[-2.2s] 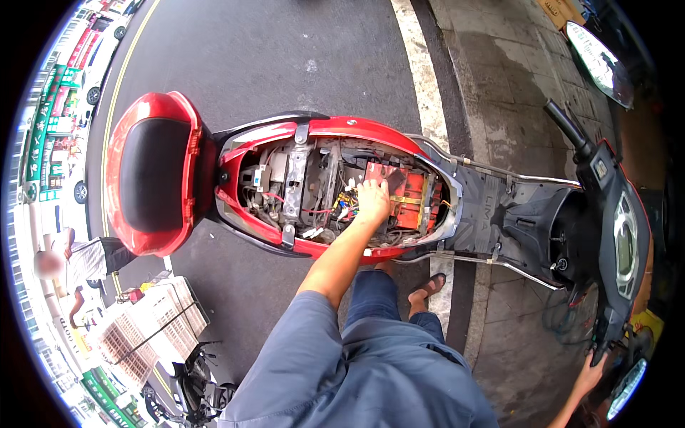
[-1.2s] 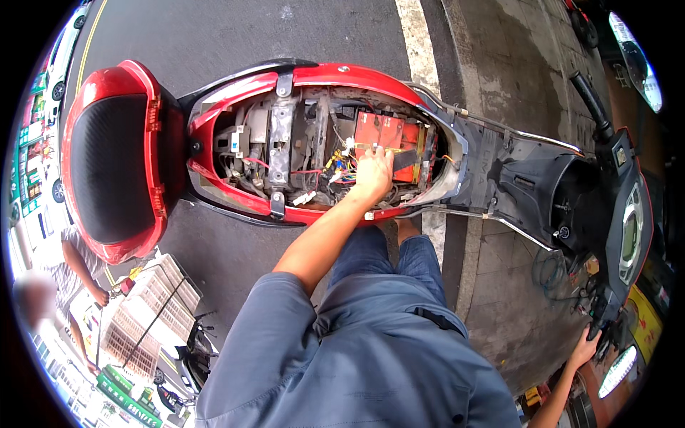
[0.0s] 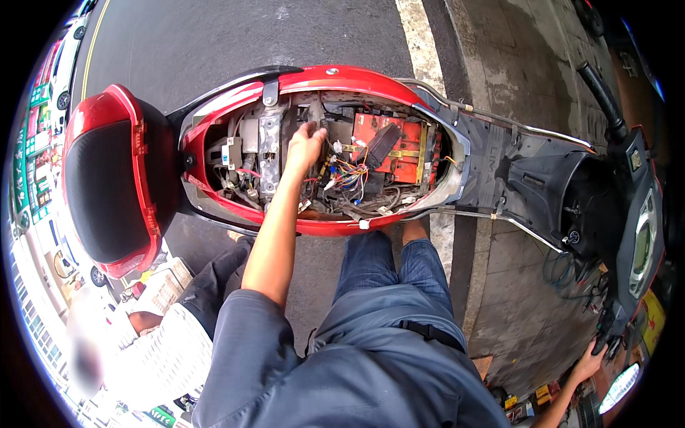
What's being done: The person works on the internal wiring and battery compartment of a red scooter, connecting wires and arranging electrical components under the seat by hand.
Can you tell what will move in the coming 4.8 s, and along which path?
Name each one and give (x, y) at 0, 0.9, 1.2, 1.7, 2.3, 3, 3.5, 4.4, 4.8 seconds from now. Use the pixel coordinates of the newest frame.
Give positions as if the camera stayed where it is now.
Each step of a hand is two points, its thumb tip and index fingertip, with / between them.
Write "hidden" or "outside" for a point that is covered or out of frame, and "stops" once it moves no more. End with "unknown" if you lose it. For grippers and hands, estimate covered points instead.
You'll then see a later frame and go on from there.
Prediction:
black module with colored wire bundle: (364, 160) (369, 160) (371, 163) (359, 171) (368, 172) (363, 173) (374, 171) (368, 170) (368, 171)
left hand: (320, 130)/(311, 125) (357, 178)/(350, 166) (370, 189)/(364, 175) (376, 206)/(376, 196) (355, 172)/(353, 159) (354, 172)/(360, 164) (348, 170)/(352, 166) stops
right hand: (596, 340)/(606, 342) (502, 247)/(502, 243) (387, 168)/(390, 169) (346, 144)/(353, 136) (370, 167)/(370, 156) (359, 168)/(346, 161) (400, 186)/(397, 178) (369, 175)/(370, 153) (358, 163)/(355, 144)

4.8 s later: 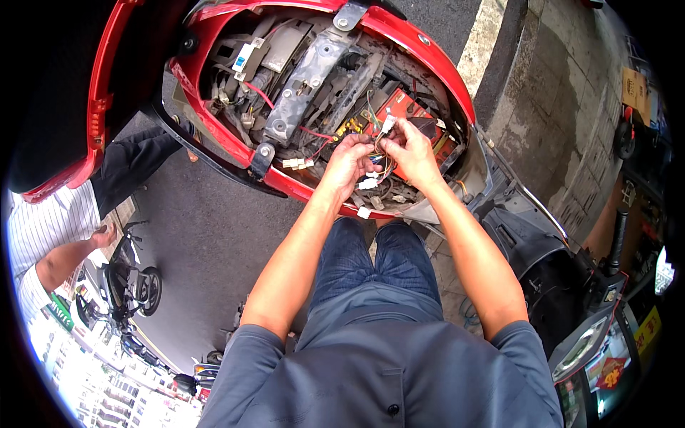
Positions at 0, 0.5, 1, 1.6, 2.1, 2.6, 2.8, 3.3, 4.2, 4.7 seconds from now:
left hand: (370, 146)/(369, 138) (377, 146)/(378, 137) (363, 139)/(372, 135) (355, 140)/(361, 136) (365, 157)/(367, 152) (386, 202)/(388, 181) (386, 216)/(388, 186) (381, 219)/(383, 188) (378, 218)/(381, 190) (387, 211)/(380, 180)
right hand: (384, 144)/(390, 122) (399, 131)/(399, 130) (402, 130)/(400, 128) (402, 128)/(402, 126) (401, 119)/(399, 119) (399, 132)/(400, 129) (398, 138)/(402, 132) (405, 139)/(409, 139) (400, 143)/(402, 143) (402, 137)/(406, 137)

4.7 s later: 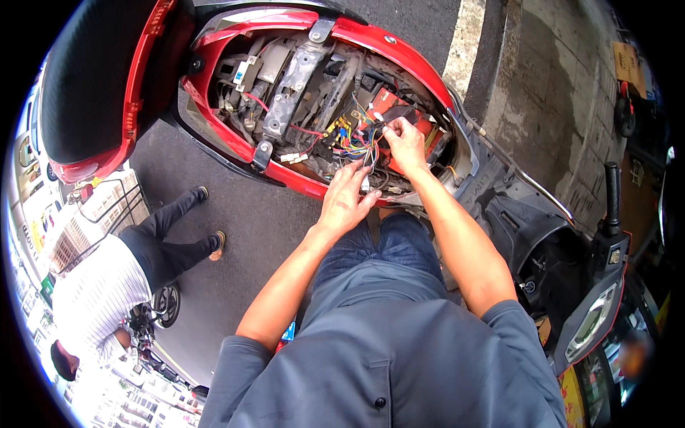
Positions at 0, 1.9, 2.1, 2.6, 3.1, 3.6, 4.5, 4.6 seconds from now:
white connector on red wire: (292, 157) (292, 157) (292, 157) (302, 151) (307, 154) (293, 152) stops
left hand: (376, 194)/(367, 166) (328, 273)/(343, 254) (353, 271)/(365, 257) (298, 146)/(299, 142) (307, 151)/(312, 141) (286, 154)/(291, 141) (284, 164)/(295, 151) (286, 158)/(295, 146)
right hand: (386, 128)/(390, 129) (301, 261)/(302, 243) (366, 281)/(366, 266) (389, 309)/(389, 306) (373, 300)/(371, 298) (334, 178)/(334, 174) (318, 158)/(320, 161) (318, 159)/(320, 161)

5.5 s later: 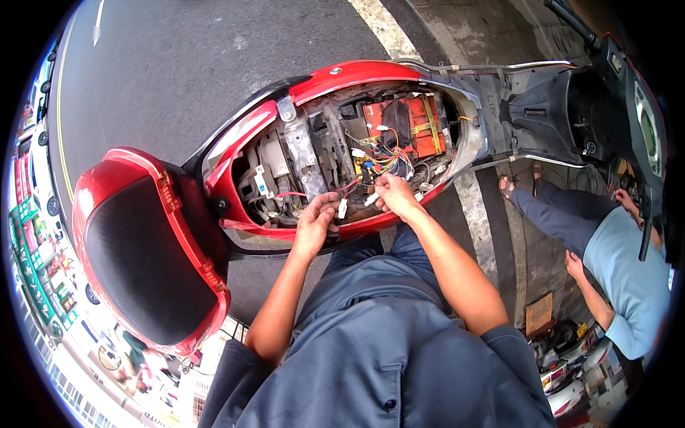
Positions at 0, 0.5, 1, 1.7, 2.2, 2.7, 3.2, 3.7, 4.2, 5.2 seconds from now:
white connector on red wire: (342, 208) (350, 213) (361, 208) (349, 213) (349, 213) (349, 213) hidden hidden hidden hidden
white wire connector: (371, 199) (367, 203) (397, 183) (363, 210) (363, 210) hidden hidden hidden hidden hidden
left hand: (331, 209)/(336, 196) (348, 220)/(349, 208) (364, 237)/(360, 215) (259, 200)/(254, 186) (323, 271)/(322, 261) (286, 314)/(289, 313) (223, 310)/(223, 304) (190, 275)/(191, 275) (139, 209)/(144, 210) (162, 52)/(165, 55)
right hand: (376, 188)/(376, 187) (371, 194)/(372, 193) (399, 193)/(394, 189) (459, 253)/(456, 251) (450, 310)/(448, 311) (456, 263)/(454, 260) (306, 247)/(310, 237) (122, 270)/(123, 244) (138, 276)/(168, 264) (208, 336)/(224, 331)

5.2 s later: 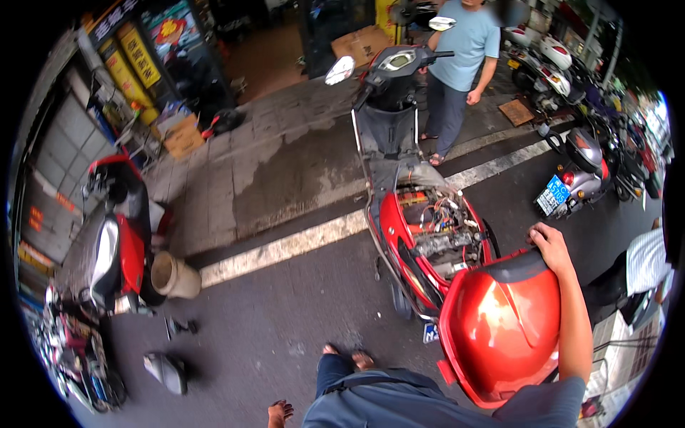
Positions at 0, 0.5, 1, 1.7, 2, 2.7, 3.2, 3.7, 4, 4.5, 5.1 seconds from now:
red electric scooter: (428, 219) (428, 219) (413, 219) (412, 212) (404, 205) (399, 197) (403, 207) (400, 202) (398, 219) (398, 233) (396, 227)
left hand: (282, 400)/(285, 401) (286, 189)/(286, 192) (365, 108)/(355, 106) (352, 73)/(354, 62) (357, 70)/(356, 51) (358, 71)/(352, 54) (357, 70)/(353, 54) (362, 70)/(358, 54) (358, 69)/(354, 54) stops
right hand: (535, 233)/(533, 235) (553, 238)/(555, 243) (568, 263)/(570, 270) (546, 319)/(567, 329) (544, 297)/(565, 310) (535, 341)/(551, 329) (407, 111)/(412, 112) (413, 118)/(417, 122) (403, 164)/(403, 171) (395, 200)/(394, 205) (395, 202)/(395, 208)

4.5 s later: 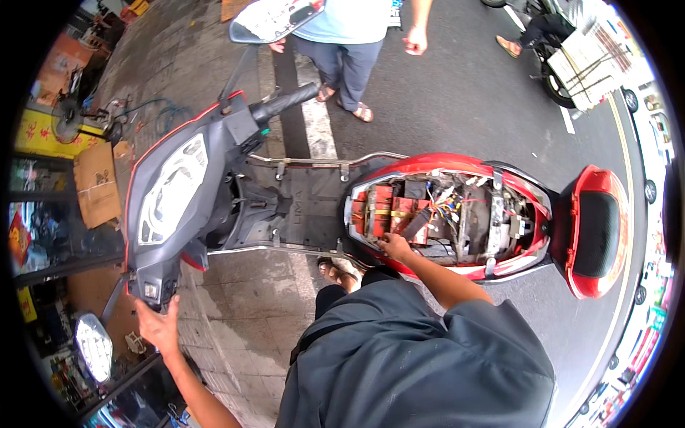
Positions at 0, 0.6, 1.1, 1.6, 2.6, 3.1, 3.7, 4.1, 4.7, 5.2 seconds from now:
red electric scooter: (369, 214) (359, 215) (333, 219) (331, 216) (337, 214) (322, 210) (231, 216) (208, 208) (218, 206) (215, 208)
left hand: (172, 299)/(136, 295) (176, 300)/(144, 300) (187, 297)/(148, 295) (183, 287)/(147, 294) (181, 294)/(149, 293) (183, 296)/(150, 294) (198, 310)/(186, 291) (179, 312)/(163, 287) (178, 311)/(162, 286) (174, 311)/(158, 284)
right hand: (378, 242)/(383, 242) (380, 241)/(383, 239) (384, 238)/(384, 240) (388, 236)/(389, 237) (390, 235)/(391, 237) (396, 233)/(396, 232) (283, 220)/(289, 211) (196, 294)/(174, 252) (196, 291)/(167, 258) (199, 289)/(165, 256)

